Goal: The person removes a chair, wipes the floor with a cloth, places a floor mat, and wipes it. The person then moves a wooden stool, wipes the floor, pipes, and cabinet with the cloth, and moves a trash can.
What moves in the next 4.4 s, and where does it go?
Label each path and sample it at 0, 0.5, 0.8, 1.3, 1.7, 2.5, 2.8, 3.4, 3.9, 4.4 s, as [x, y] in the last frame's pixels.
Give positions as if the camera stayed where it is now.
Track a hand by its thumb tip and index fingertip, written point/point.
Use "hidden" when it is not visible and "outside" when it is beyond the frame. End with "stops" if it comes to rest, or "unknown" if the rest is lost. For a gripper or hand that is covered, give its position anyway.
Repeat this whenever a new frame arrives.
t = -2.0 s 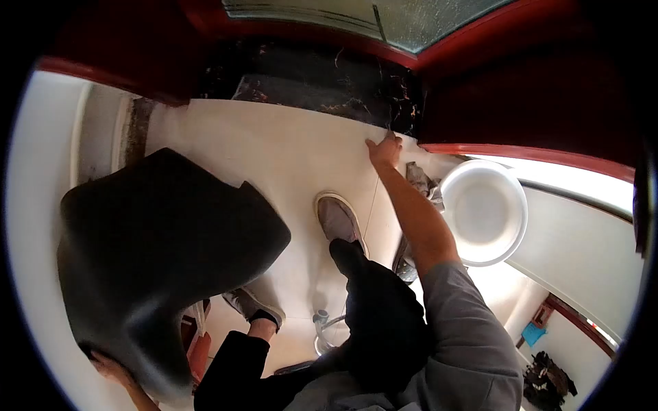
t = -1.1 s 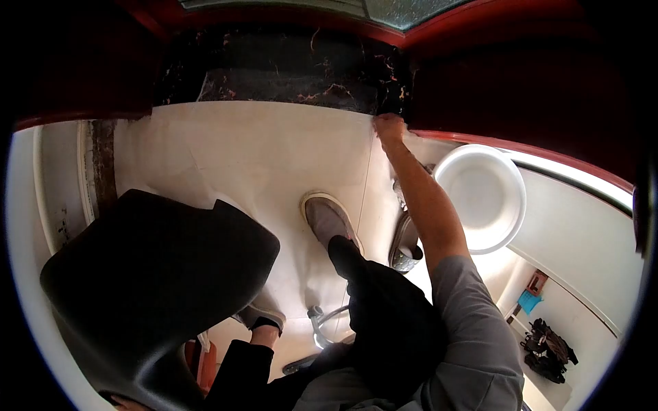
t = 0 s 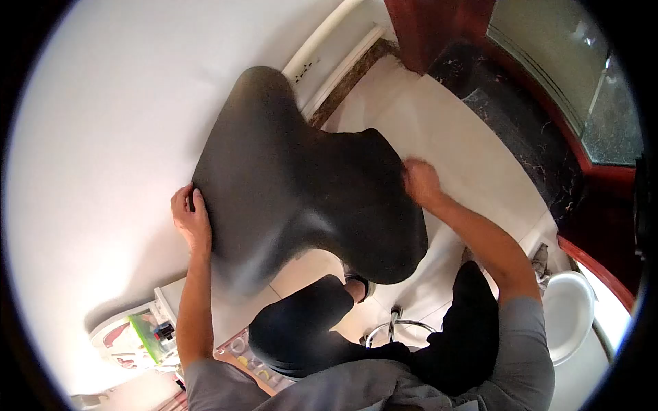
blue floor mat with dark gray backing: [298, 190] [318, 194] [341, 184] [320, 191] [286, 172] [274, 229] [283, 208] [288, 230] [329, 196] [336, 180]
left hand: [195, 192]/[191, 186] [191, 202]/[181, 194] [176, 185]/[164, 160] [206, 214]/[195, 190] [198, 229]/[200, 215] [223, 227]/[211, 218] [220, 226]/[203, 222] [218, 228]/[208, 218] [218, 240]/[222, 220] [211, 200]/[206, 198]
right hand: [406, 176]/[407, 172] [391, 202]/[394, 178] [389, 241]/[391, 193] [395, 233]/[391, 198] [267, 261]/[239, 241] [327, 292]/[319, 290] [378, 275]/[375, 268] [245, 179]/[239, 146] [521, 194]/[527, 198] [536, 194]/[550, 184]

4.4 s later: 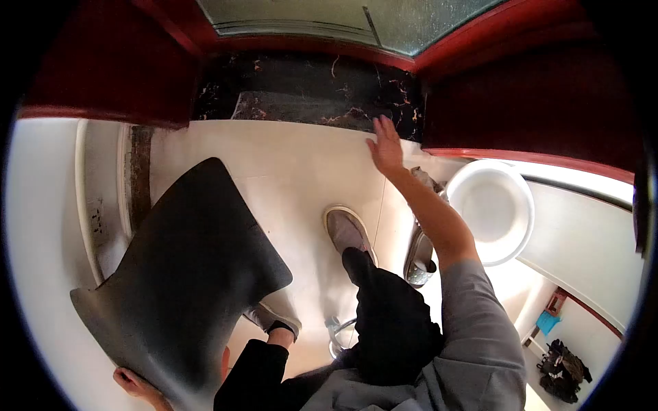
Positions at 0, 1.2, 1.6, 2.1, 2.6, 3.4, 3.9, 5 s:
gray cleaning cloth: [425, 180] [409, 192] [404, 175] [379, 217] [337, 163] [410, 122] [408, 103] [415, 181]
right hand: [369, 141]/[378, 120] [413, 207]/[417, 183] [403, 173]/[410, 155] [389, 231]/[381, 215] [341, 182]/[324, 169] [407, 144]/[405, 119] [412, 115]/[411, 98] [409, 172]/[408, 160]

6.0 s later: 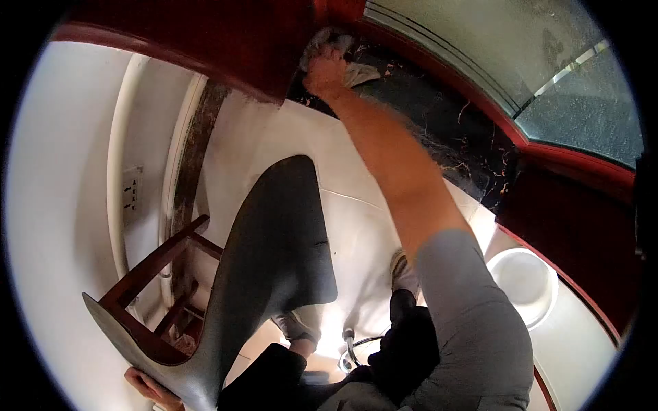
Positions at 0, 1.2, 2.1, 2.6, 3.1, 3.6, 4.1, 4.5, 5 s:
blue floor mat with dark gray backing: [247, 283] hidden [167, 384] [166, 380] [180, 385] [186, 395] [224, 387] [228, 375] [230, 376]
gray cleaning cloth: [337, 60] hidden [228, 178] [250, 211] [277, 253] [293, 143] [389, 135] [314, 224] [299, 235]

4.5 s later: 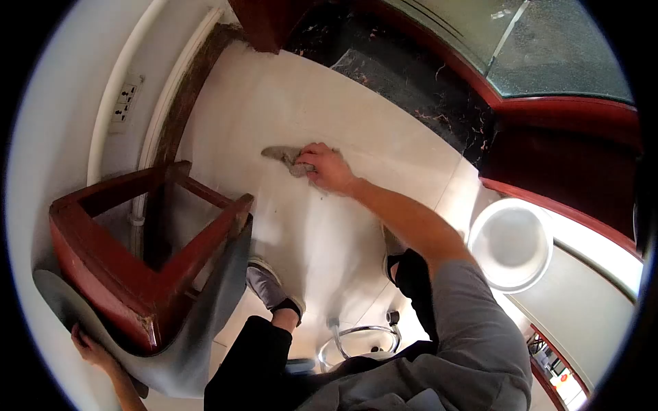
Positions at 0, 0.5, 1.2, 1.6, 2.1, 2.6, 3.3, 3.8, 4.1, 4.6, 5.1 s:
blue floor mat with dark gray backing: [185, 354] [187, 355] [183, 355] [177, 352] [187, 328] [170, 322] [181, 315] [170, 319] [171, 319] [170, 316] [185, 314]
gray cleaning cloth: [294, 161] [278, 173] [296, 192] [269, 215] [380, 123] [390, 223] [454, 220] [395, 85] [452, 183] [412, 112] [450, 231]
right hand: [312, 166]/[303, 155] [291, 184]/[279, 173] [299, 191]/[287, 172] [288, 221]/[274, 211] [382, 151]/[377, 129] [403, 229]/[383, 206] [459, 221]/[459, 209] [390, 114]/[385, 95] [444, 203]/[446, 189] [400, 126]/[404, 116] [453, 222]/[458, 220]

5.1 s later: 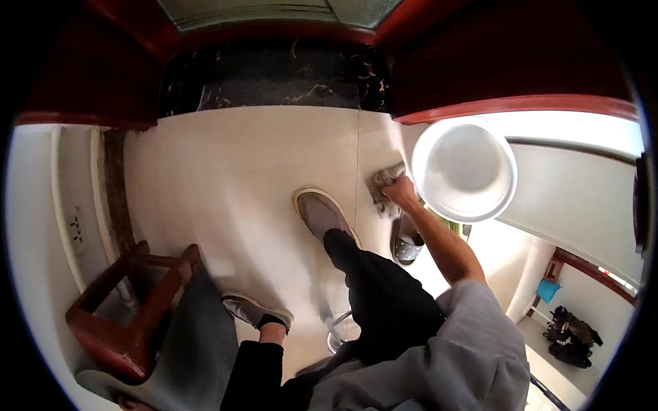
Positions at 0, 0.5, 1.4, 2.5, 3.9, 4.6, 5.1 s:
blue floor mat with dark gray backing: [190, 360] [191, 365] [175, 364] outside [423, 35] [296, 102] [289, 104]
gray cleaning cloth: [386, 190] [348, 157] [287, 170] hidden hidden [382, 210] [382, 210]
right hand: [383, 181]/[390, 175] [343, 174]/[350, 152] [298, 191]/[284, 173] unknown

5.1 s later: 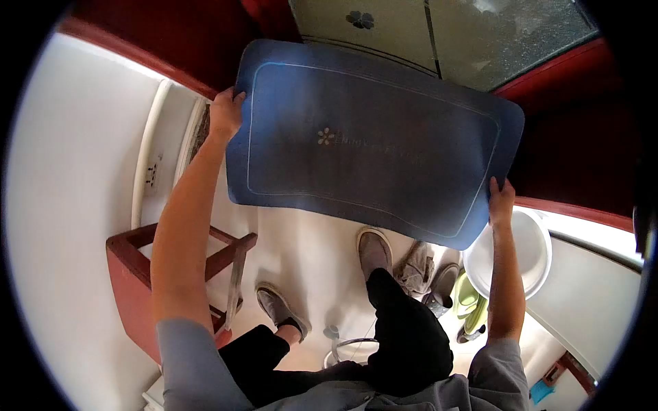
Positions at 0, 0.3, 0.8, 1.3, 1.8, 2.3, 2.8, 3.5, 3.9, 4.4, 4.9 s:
gray cleaning cloth: [416, 269] [416, 269] [416, 269] [416, 269] [416, 269] [410, 268] [400, 131] [342, 153] [406, 118] [421, 243] [419, 244]
left hand: [242, 90]/[237, 89] [259, 76]/[252, 66] [248, 164]/[238, 157] [239, 169]/[235, 168] [233, 168]/[229, 167] [291, 196]/[284, 178] [292, 190]/[271, 165] [299, 180]/[298, 141] [299, 180]/[299, 139] unknown
right hand: [494, 177]/[491, 172] [474, 171]/[475, 167] [469, 168]/[476, 168] [464, 182]/[479, 172] [454, 206]/[468, 188] [405, 280]/[416, 263] [395, 134]/[401, 123] [351, 173]/[343, 156] [406, 125]/[404, 104] [421, 231]/[418, 218] [428, 244]/[424, 233]

